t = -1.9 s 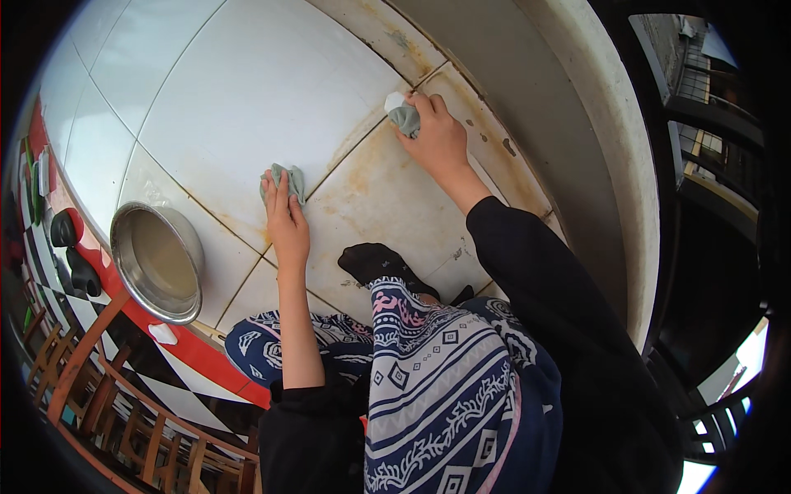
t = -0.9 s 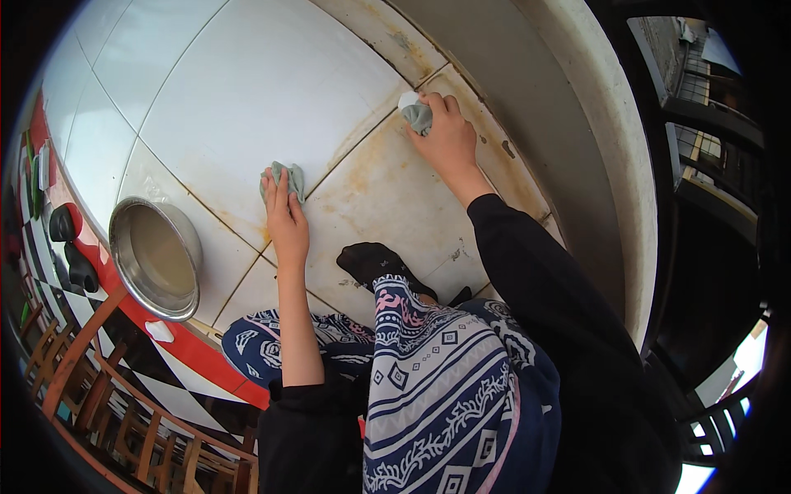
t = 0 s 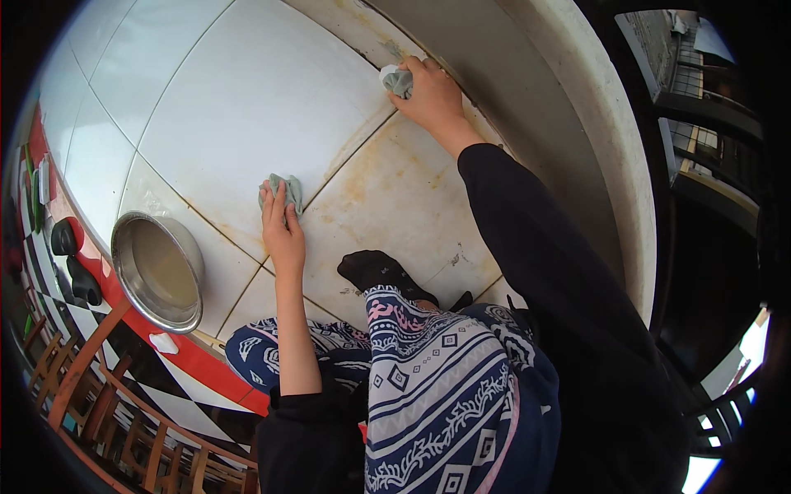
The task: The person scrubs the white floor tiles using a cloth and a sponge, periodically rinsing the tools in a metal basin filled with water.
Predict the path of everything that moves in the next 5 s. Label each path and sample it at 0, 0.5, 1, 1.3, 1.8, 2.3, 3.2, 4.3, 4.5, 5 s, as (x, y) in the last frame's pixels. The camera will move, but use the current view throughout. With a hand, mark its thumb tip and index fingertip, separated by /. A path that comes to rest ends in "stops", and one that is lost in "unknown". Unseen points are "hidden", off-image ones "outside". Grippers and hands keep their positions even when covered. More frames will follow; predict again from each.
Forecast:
white sponge wrapped in gray-green cloth: (397, 80) (408, 102) (403, 98) (407, 99) (408, 94) (413, 90) (410, 104) (396, 111) (403, 104) (405, 113)
right hand: (396, 95)/(406, 70) (403, 109)/(411, 82) (402, 115)/(408, 87) (405, 115)/(411, 86) (405, 117)/(409, 89) (412, 98)/(424, 75) (408, 117)/(413, 91) (392, 119)/(403, 92) (391, 119)/(406, 94) (395, 121)/(411, 98)

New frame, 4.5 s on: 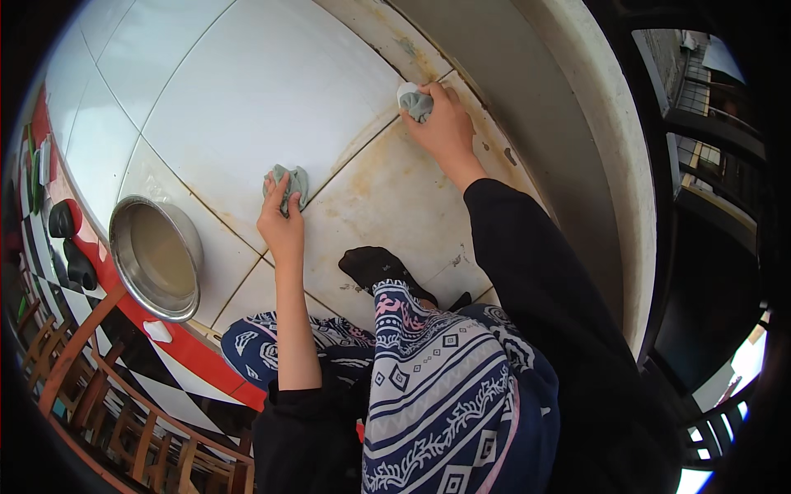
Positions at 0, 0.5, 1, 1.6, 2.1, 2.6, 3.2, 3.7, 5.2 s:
white sponge wrapped in gray-green cloth: (415, 101) (417, 110) (415, 95) (431, 120) (413, 103) (398, 73) (404, 95) (411, 102) (402, 125)
right hand: (402, 115)/(418, 92) (406, 117)/(423, 96) (410, 107)/(423, 85) (421, 128)/(430, 102) (407, 113)/(418, 88) (397, 83)/(407, 60) (407, 106)/(412, 80) (406, 114)/(412, 87) (397, 135)/(406, 109)

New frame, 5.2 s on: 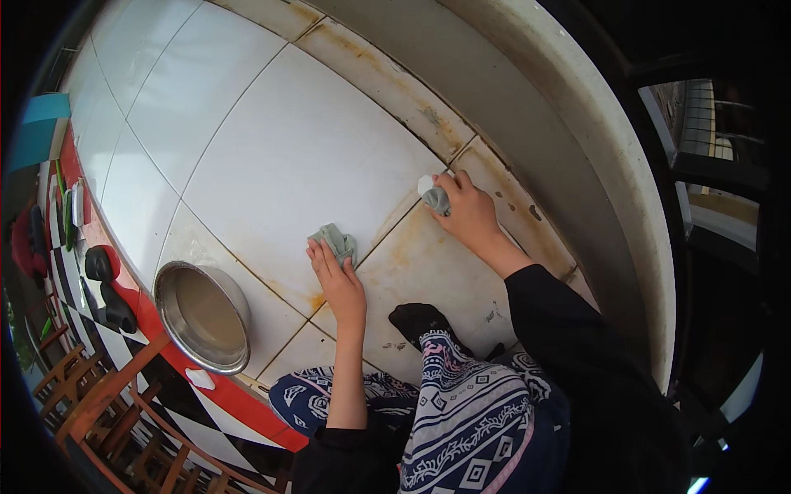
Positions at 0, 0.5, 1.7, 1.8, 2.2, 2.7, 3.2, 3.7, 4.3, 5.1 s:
white sponge wrapped in gray-green cloth: (433, 194) (426, 196) (402, 154) (391, 134) (403, 156) (414, 157) (418, 173) (430, 183) (431, 175) (423, 140)
right hand: (428, 203)/(434, 178) (420, 200)/(428, 175) (397, 162)/(410, 139) (388, 142)/(398, 118) (397, 166)/(408, 140) (407, 164)/(421, 140) (411, 182)/(423, 158) (425, 194)/(435, 167) (427, 183)/(435, 158) (420, 151)/(429, 126)

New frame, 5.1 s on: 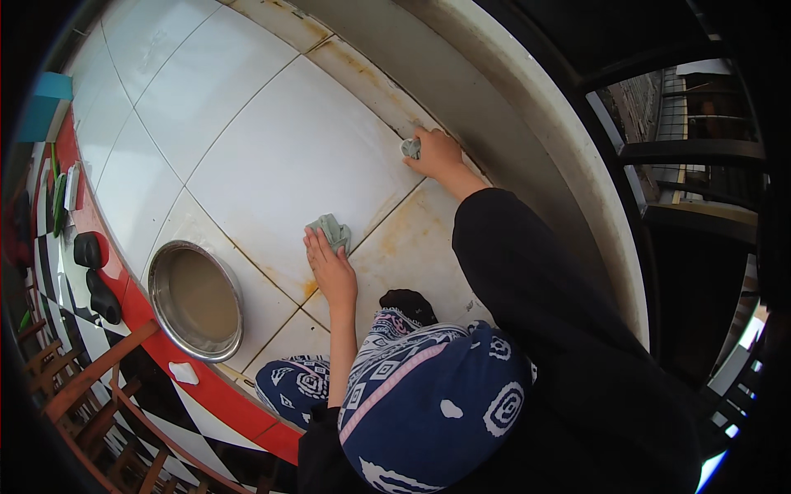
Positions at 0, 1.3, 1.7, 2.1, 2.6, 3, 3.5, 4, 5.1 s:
crumpled gray-green cloth: hidden (326, 235) (324, 234) (317, 221) (350, 122) (402, 144) (386, 167) (389, 184) (222, 254)
white sponge wrapped in gray-green cloth: (410, 148) (407, 168) (420, 178) (405, 124) (437, 145) (442, 144) (458, 139) (448, 140) (386, 162)
right hand: (407, 157)/(416, 136) (404, 182)/(413, 159) (412, 185)/(419, 162) (389, 127)/(408, 118) (422, 146)/(439, 136) (428, 146)/(445, 133) (442, 140)/(461, 130) (431, 142)/(449, 130) (370, 163)/(381, 149)

